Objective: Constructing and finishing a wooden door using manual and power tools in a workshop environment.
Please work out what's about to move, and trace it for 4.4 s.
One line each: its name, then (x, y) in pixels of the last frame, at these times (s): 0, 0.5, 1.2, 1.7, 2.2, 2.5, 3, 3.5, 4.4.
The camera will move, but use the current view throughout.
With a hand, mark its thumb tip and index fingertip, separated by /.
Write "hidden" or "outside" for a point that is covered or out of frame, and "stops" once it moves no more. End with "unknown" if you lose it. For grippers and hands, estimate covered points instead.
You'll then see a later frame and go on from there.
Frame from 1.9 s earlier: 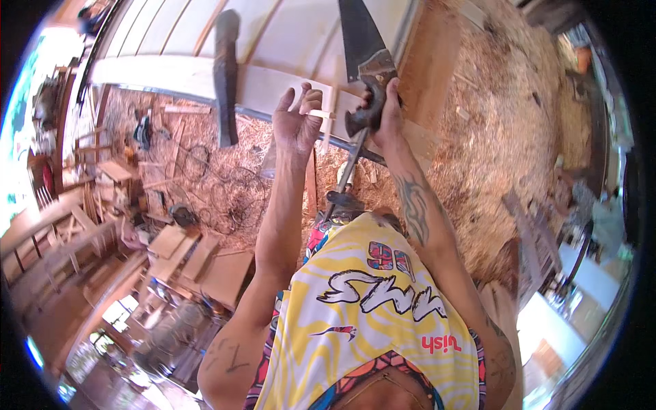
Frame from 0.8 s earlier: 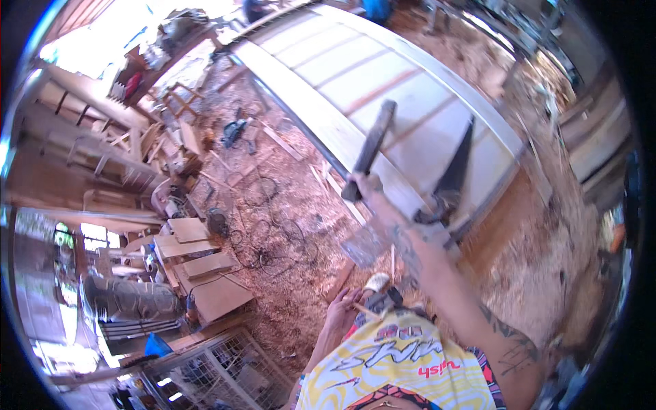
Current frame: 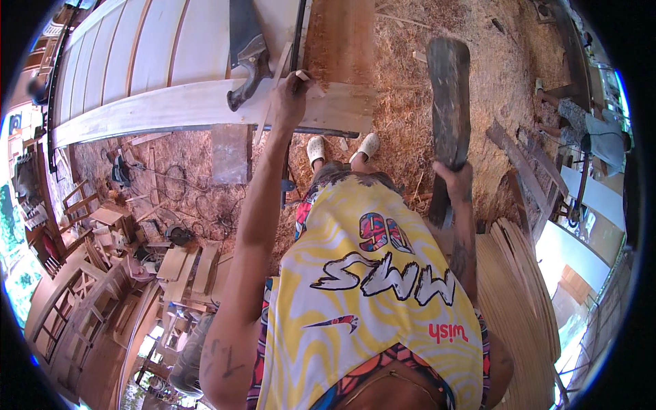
dark wooden club mallet: (449, 118) (398, 113) (350, 96) (368, 104) (363, 115) (478, 89) (470, 86) (442, 84) (393, 92)
short wooden dowel: (299, 82) (303, 83) (311, 86) (324, 87) stops
left hand: (310, 83)/(309, 80) (301, 87)/(304, 82) (314, 88)/(316, 84) (324, 90)/(323, 84) (323, 92)/(323, 88) (324, 91)/(323, 87) (323, 92)/(325, 85) (299, 134)/(310, 123) (299, 108)/(314, 96)
right hand: (436, 162)/(442, 160) (403, 165)/(409, 162) (377, 150)/(384, 135) (390, 155)/(398, 148) (381, 164)/(387, 157) (392, 165)/(401, 147) (388, 166)/(401, 147) (393, 167)/(405, 142) (393, 164)/(404, 149)

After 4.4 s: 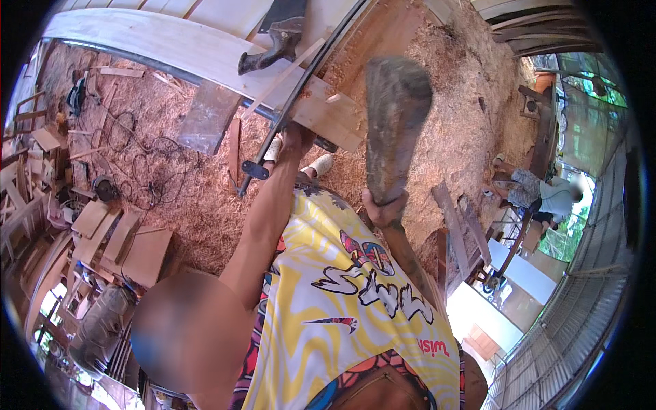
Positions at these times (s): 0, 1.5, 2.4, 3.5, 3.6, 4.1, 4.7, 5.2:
hand saw: (284, 20) (284, 20) outside (322, 233) (305, 215) (279, 200) (300, 179) (296, 179)
dark wooden club mallet: (394, 128) (369, 2) outside stops
left hand: (291, 106)/(308, 102) (306, 103)/(327, 97) (295, 130)/(312, 133) (253, 211)/(260, 214) (268, 158)/(272, 162) (328, 88)/(326, 77) (325, 89)/(323, 80) (322, 91)/(320, 82)
right hand: (369, 190)/(381, 180) (366, 21)/(385, 21) (272, 44)/(301, 34) (301, 269)/(286, 256) (286, 254)/(270, 244) (264, 253)/(253, 245) (282, 231)/(270, 224) (282, 237)/(270, 232)

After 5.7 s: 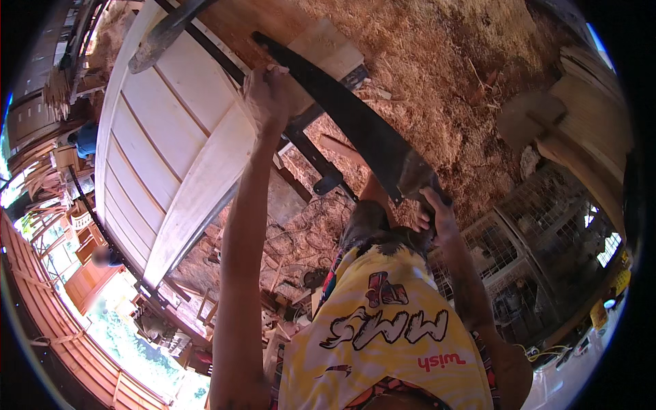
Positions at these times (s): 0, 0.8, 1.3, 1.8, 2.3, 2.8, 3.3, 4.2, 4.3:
hand saw: (364, 128) (315, 82) (311, 74) (336, 27) (177, 142) hidden hidden (195, 145) (195, 145)
short wooden dowel: (278, 69) (274, 71) (271, 64) (215, 120) (146, 83) stops
long wooden dowel: hidden hidden hidden hidden (371, 268) (371, 268) (379, 275) (332, 324) (336, 314)
left hand: (273, 71)/(271, 67) (263, 73)/(262, 70) (276, 69)/(277, 65) (217, 110)/(220, 105) (344, 239)/(343, 236) (403, 249)/(405, 246) (383, 258)/(380, 257) (344, 279)/(367, 266) (352, 273)/(370, 259)
right hand: (422, 181)/(408, 185) (357, 123)/(351, 132) (366, 120)/(364, 130) (476, 82)/(455, 105) (195, 76)/(216, 90) (249, 157)/(243, 143) (343, 242)/(345, 234) (322, 292)/(313, 278) (323, 269)/(316, 253)

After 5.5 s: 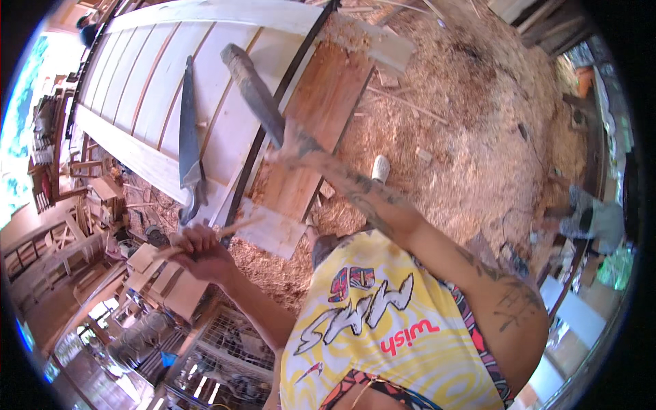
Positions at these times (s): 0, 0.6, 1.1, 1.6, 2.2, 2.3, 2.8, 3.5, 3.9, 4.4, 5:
dark wooden club mallet: (256, 97) (439, 38) (485, 46) outside outside outside outside outside outside outside (366, 31)
long wooden dowel: (210, 238) (305, 80) (343, 6) outside (373, 2) (373, 4) (370, 14) stops
left hand: (166, 253)/(190, 241) (234, 84)/(263, 101) outside/(323, 14) outside/(374, 17) (383, 15)/(385, 16) (383, 15)/(386, 11) (383, 108)/(386, 103) (349, 97)/(351, 78) (351, 97)/(353, 80) (354, 94)/(356, 84) (383, 118)/(382, 118)
right hand: (273, 145)/(293, 124) (447, 112)/(450, 104) (475, 108)/(478, 108) (473, 33)/(471, 22) (472, 52)/(467, 38) (475, 50)/(468, 36) (480, 37)/(472, 23) (468, 17)/(456, 6) (469, 11)/outside (470, 24)/(450, 9) (433, 57)/(415, 51)

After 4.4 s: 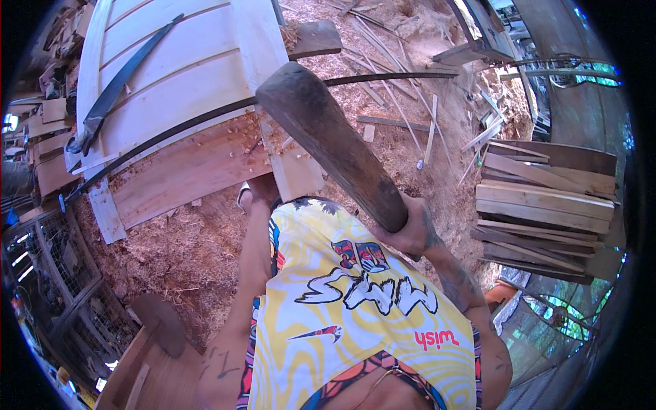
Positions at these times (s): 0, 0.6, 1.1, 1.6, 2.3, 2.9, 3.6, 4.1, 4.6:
dark wooden club mallet: (333, 143) (253, 170) (191, 70) (203, 57) (203, 76) stops
left hand: (256, 164)/(267, 157) (255, 204)/(256, 202) (94, 149)/(95, 141) (70, 168)/(96, 132) (121, 244)/(117, 227) (140, 247)/(147, 229) (131, 255)/(133, 223) (197, 208)/(172, 195) (106, 149)/(108, 136)
right hand: (375, 230)/(379, 200) (300, 224)/(303, 199) (185, 99)/(200, 98) (205, 81)/(223, 63) (128, 148)/(127, 142) (139, 77)/(153, 74) (140, 106)/(142, 112) (326, 238)/(324, 237) (333, 241)/(333, 241)

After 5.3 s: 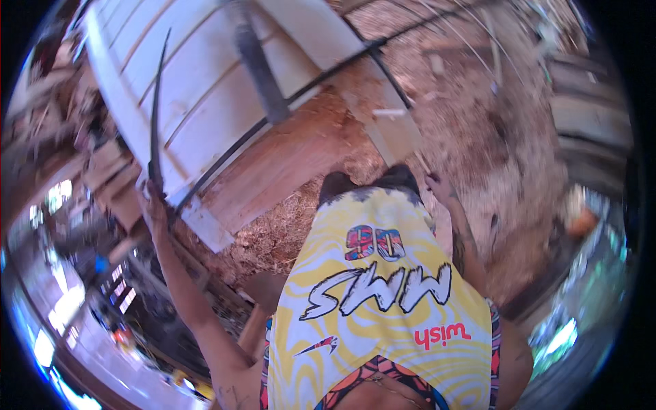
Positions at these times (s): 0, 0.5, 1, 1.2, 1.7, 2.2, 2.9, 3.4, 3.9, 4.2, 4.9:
hand saw: (157, 128) (269, 190) (378, 143) (398, 125) (406, 130) (418, 124) (391, 130) (390, 127) (412, 115) (434, 114) (301, 189)
long wooden dowel: (390, 113) (390, 113) (390, 113) (390, 113) (383, 119) (386, 120) (393, 118) (395, 115) (391, 101) (382, 105) (351, 108)
left hand: (154, 181)/(151, 176) (354, 187)/(336, 178) (406, 171)/(410, 158) (395, 180)/(381, 177) (338, 99)/(353, 99) (340, 100)/(355, 105) (348, 103)/(359, 107) (352, 97)/(364, 104) (344, 95)/(359, 105) (341, 77)/(351, 81) (305, 98)/(308, 82)
right hand: (426, 177)/(426, 178) (429, 158)/(416, 143) (448, 142)/(430, 131) (464, 128)/(453, 119) (450, 130)/(437, 130) (464, 120)/(449, 118) (428, 116)/(414, 124) (433, 114)/(420, 120) (455, 108)/(441, 112) (472, 108)/(459, 110) (365, 170)/(343, 177)

